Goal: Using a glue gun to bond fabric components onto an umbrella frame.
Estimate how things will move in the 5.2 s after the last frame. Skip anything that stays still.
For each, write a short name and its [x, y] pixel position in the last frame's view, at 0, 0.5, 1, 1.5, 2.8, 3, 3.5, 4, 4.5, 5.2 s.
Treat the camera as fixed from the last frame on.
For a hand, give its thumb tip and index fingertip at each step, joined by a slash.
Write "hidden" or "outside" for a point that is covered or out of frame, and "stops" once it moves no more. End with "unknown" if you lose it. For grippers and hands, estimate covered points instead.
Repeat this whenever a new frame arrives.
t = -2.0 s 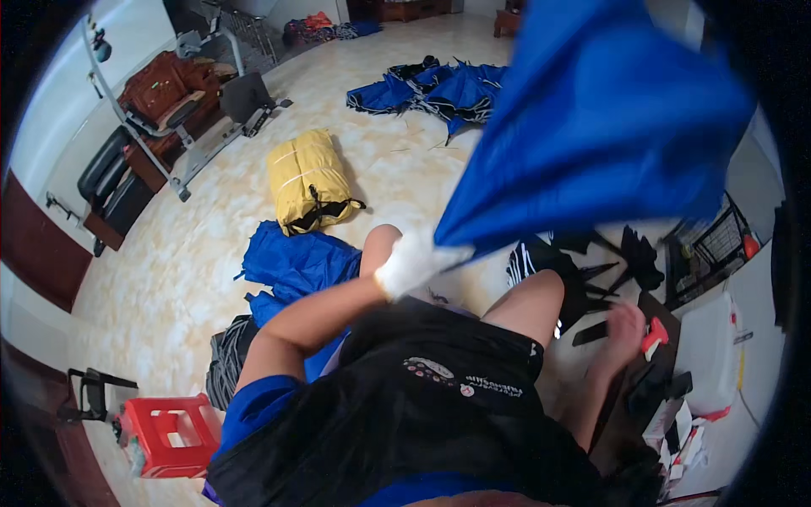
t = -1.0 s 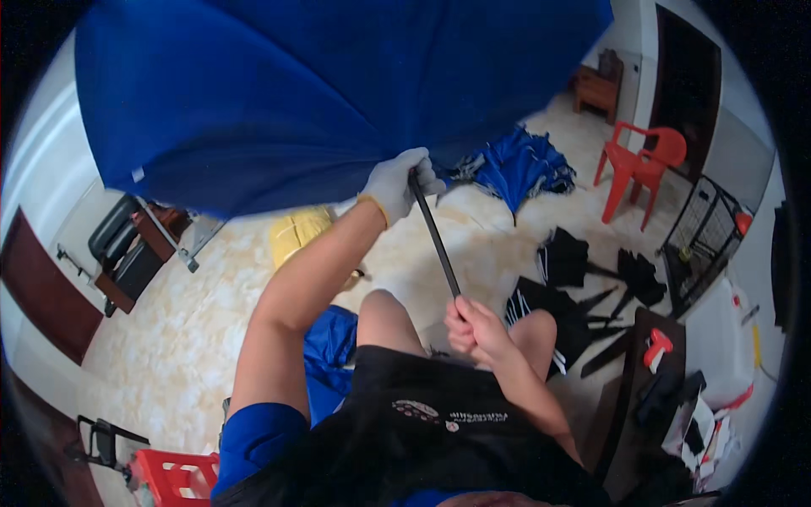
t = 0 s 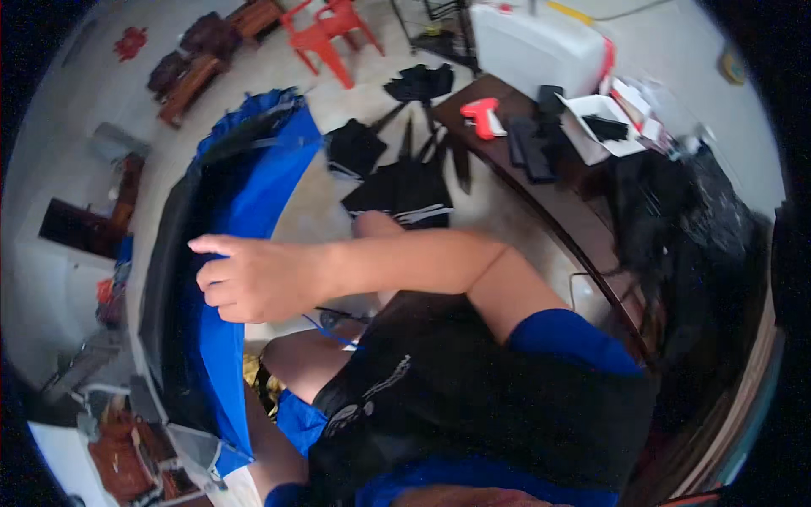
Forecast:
blue and black double-canopy umbrella: [215, 241] [262, 243] [251, 263] [254, 271] [290, 268] [296, 281] [318, 272] [328, 265] stops
red and white glue gun: [483, 115] [483, 115] [495, 104] [394, 138] [323, 243] [319, 250] [304, 259] [318, 299] [311, 299] [310, 298]
left hand: [240, 332]/[243, 327] [251, 351]/[246, 341] [278, 363]/[283, 355] [214, 335]/[194, 344] [229, 270]/[233, 274] [245, 285]/[250, 289] [282, 294]/[284, 298] [290, 309]/[292, 312] [285, 311]/[287, 314] [283, 309]/[286, 314]
right hand: [240, 315]/[248, 306] [398, 161]/[396, 144] [484, 113]/[496, 107] [396, 133]/[377, 131] [321, 242]/[316, 248] [316, 246]/[311, 254] [291, 257]/[287, 262] [306, 293]/[307, 291] [301, 300]/[300, 297] [296, 296]/[295, 293]

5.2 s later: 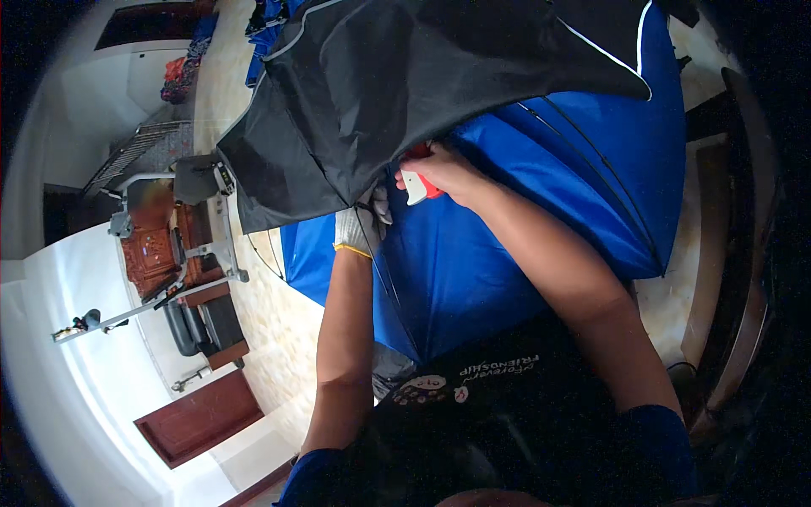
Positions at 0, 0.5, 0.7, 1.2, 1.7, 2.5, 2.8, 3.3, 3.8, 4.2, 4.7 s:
blue and black double-canopy umbrella: [463, 139] [461, 139] [462, 140] [432, 171] [426, 148] [416, 157] [417, 156] [436, 127] [422, 123] [330, 75] [368, 158]
red and white glue gun: [419, 175] [420, 175] [419, 164] [402, 120] [431, 206] [428, 221] [427, 222] [420, 215] [646, 143] [473, 259] [471, 230]
left hand: [372, 172]/[375, 178] [376, 172]/[379, 180] [378, 167]/[383, 176] [315, 224]/[331, 220] [397, 236]/[400, 237] [395, 244]/[400, 246] [398, 245]/[401, 244] [394, 241]/[397, 241] [307, 261]/[303, 236] [297, 152]/[271, 127] [319, 267]/[295, 222]
right hand: [400, 165]/[399, 154] [400, 170]/[398, 160] [398, 174]/[396, 165] [381, 117]/[375, 115] [427, 223]/[419, 210] [422, 241]/[417, 231] [421, 239]/[416, 230] [413, 240]/[415, 236] [637, 146]/[620, 117] [474, 297]/[441, 247] [455, 247]/[436, 219]

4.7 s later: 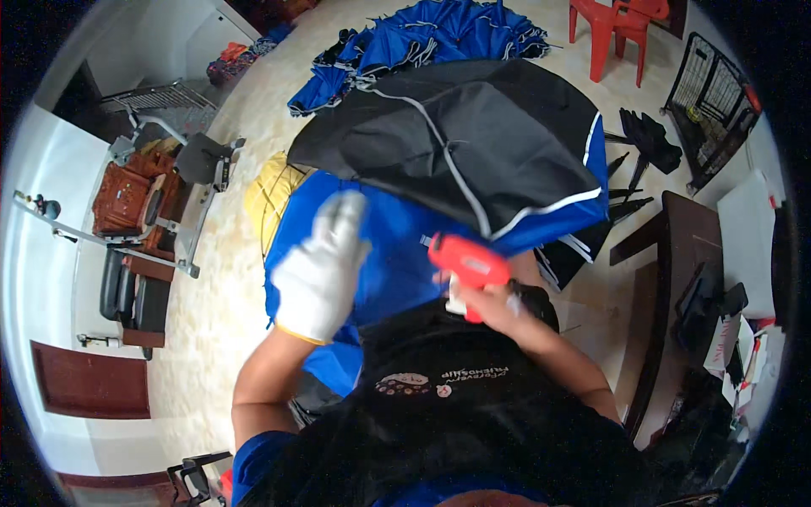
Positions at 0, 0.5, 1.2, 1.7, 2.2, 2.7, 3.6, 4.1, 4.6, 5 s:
blue and black double-canopy umbrella: [437, 184] [437, 175] [456, 182] [467, 209] [468, 204] [470, 199] stops
red and white glue gun: [469, 270] [449, 314] [452, 312] [455, 181] [436, 204] [440, 206] [441, 204] [440, 204] [436, 202] [446, 179]
left hand: [355, 247]/[362, 202] [291, 79]/[289, 73] [396, 129]/[401, 134] [411, 184]/[410, 188] [403, 202]/[399, 208] [406, 203]/[400, 214] [402, 201]/[398, 208] [404, 204]/[399, 208] [409, 201]/[404, 205] [371, 178]/[375, 178]
right hand: [455, 279]/[444, 256] [441, 335]/[425, 316] [446, 332]/[437, 318] [443, 173]/[436, 173] [426, 209]/[427, 198] [425, 207]/[424, 199] [426, 205]/[423, 201] [425, 205]/[422, 201] [421, 207]/[417, 204] [437, 174]/[426, 172]

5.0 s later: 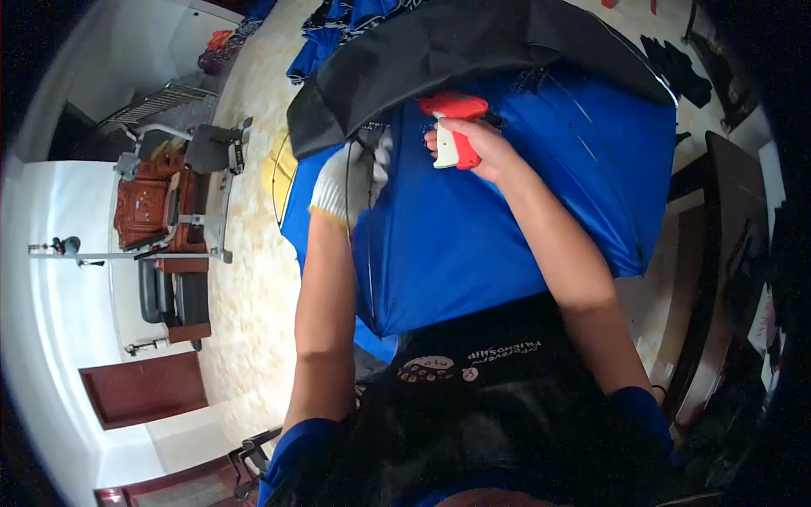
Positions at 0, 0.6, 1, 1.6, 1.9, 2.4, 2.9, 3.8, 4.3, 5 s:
blue and black double-canopy umbrella: [482, 139] [454, 156] [457, 157] [453, 155] [450, 155] [449, 157] [452, 148] [470, 145] [466, 114] [453, 127]
red and white glue gun: [454, 123] [457, 204] [456, 213] [452, 212] [455, 211] [455, 211] [457, 206] [473, 267] [474, 269] [489, 137]
left hand: [369, 136]/[375, 136] [411, 221]/[413, 226] [415, 225]/[417, 228] [423, 225]/[425, 228] [419, 224]/[422, 227] [420, 226]/[422, 230] [427, 219]/[429, 219] [382, 82]/[353, 35] [215, 99]/[214, 101] [355, 103]/[368, 105]
right hand: [442, 119]/[431, 120] [451, 208]/[444, 204] [449, 227]/[445, 218] [443, 225]/[439, 219] [446, 225]/[442, 218] [447, 223]/[443, 219] [446, 221]/[444, 224] [475, 302]/[466, 282] [461, 317]/[447, 298] [489, 146]/[466, 139]

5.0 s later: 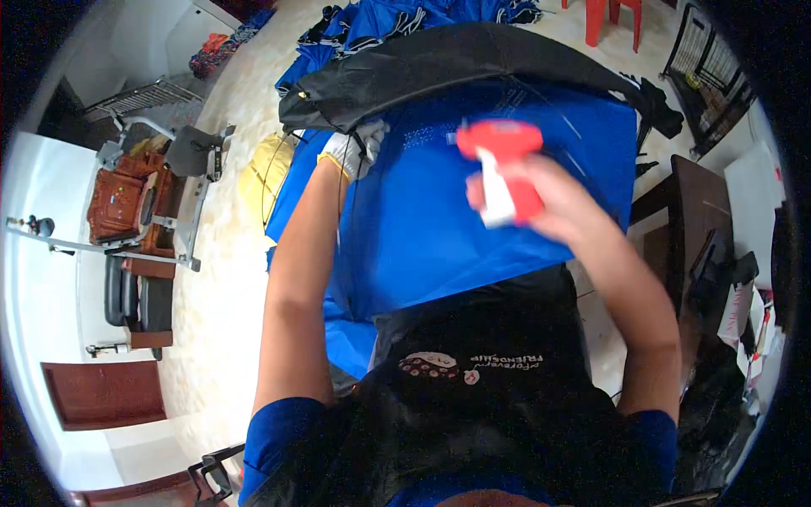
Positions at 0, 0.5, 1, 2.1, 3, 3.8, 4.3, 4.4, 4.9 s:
blue and black double-canopy umbrella: [456, 152] [466, 154] [465, 160] [466, 160] [458, 186] [456, 184] stops
red and white glue gun: [502, 162] [432, 153] [430, 162] [437, 154] [442, 217] stops
left hand: [369, 115]/[381, 120] [399, 161]/[396, 167] [393, 161]/[393, 167] [392, 149]/[395, 150] [399, 231]/[401, 235] [403, 232]/[403, 235] [405, 233]/[406, 236] [404, 233]/[406, 236] [413, 235]/[414, 239]
right hand: [503, 170]/[479, 162] [428, 157]/[420, 156] [421, 167]/[419, 162] [430, 155]/[421, 153] [435, 226]/[429, 219] [435, 234]/[431, 226] stops

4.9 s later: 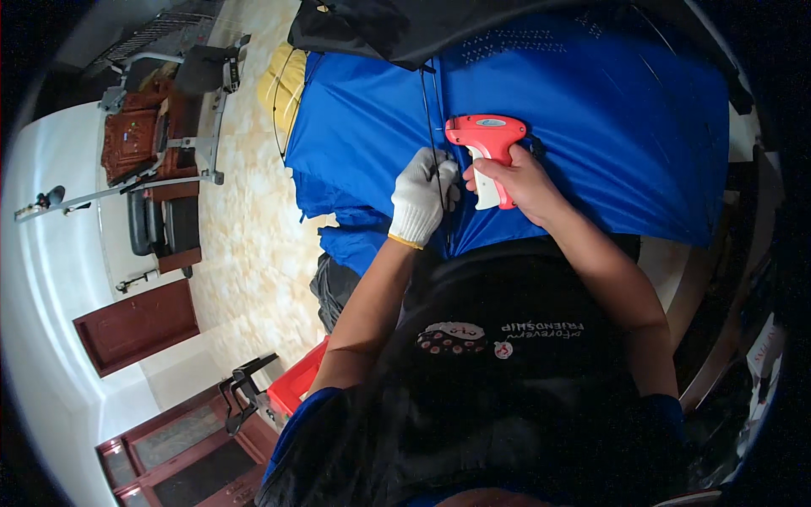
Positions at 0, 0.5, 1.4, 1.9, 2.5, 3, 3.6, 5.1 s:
blue and black double-canopy umbrella: [507, 99] [527, 61] [530, 56] [555, 84] [568, 94] [585, 92] [546, 79] [563, 85]
red and white glue gun: [487, 147] [493, 148] [560, 175] [616, 245] [583, 253] [555, 264] [575, 235] [512, 75]
left hand: [450, 162]/[451, 167] [439, 159]/[436, 150] [369, 38]/[349, 29] [437, 94]/[433, 70] [432, 63]/[362, 31] outside [411, 9]/[423, 10] [465, 72]/[461, 80]
right hand: [477, 163]/[469, 155] [491, 165]/[480, 165] [543, 195]/[530, 184] [588, 264]/[580, 242] [571, 272]/[564, 260] [553, 288]/[551, 276] [553, 265]/[547, 242] [495, 76]/[493, 63]

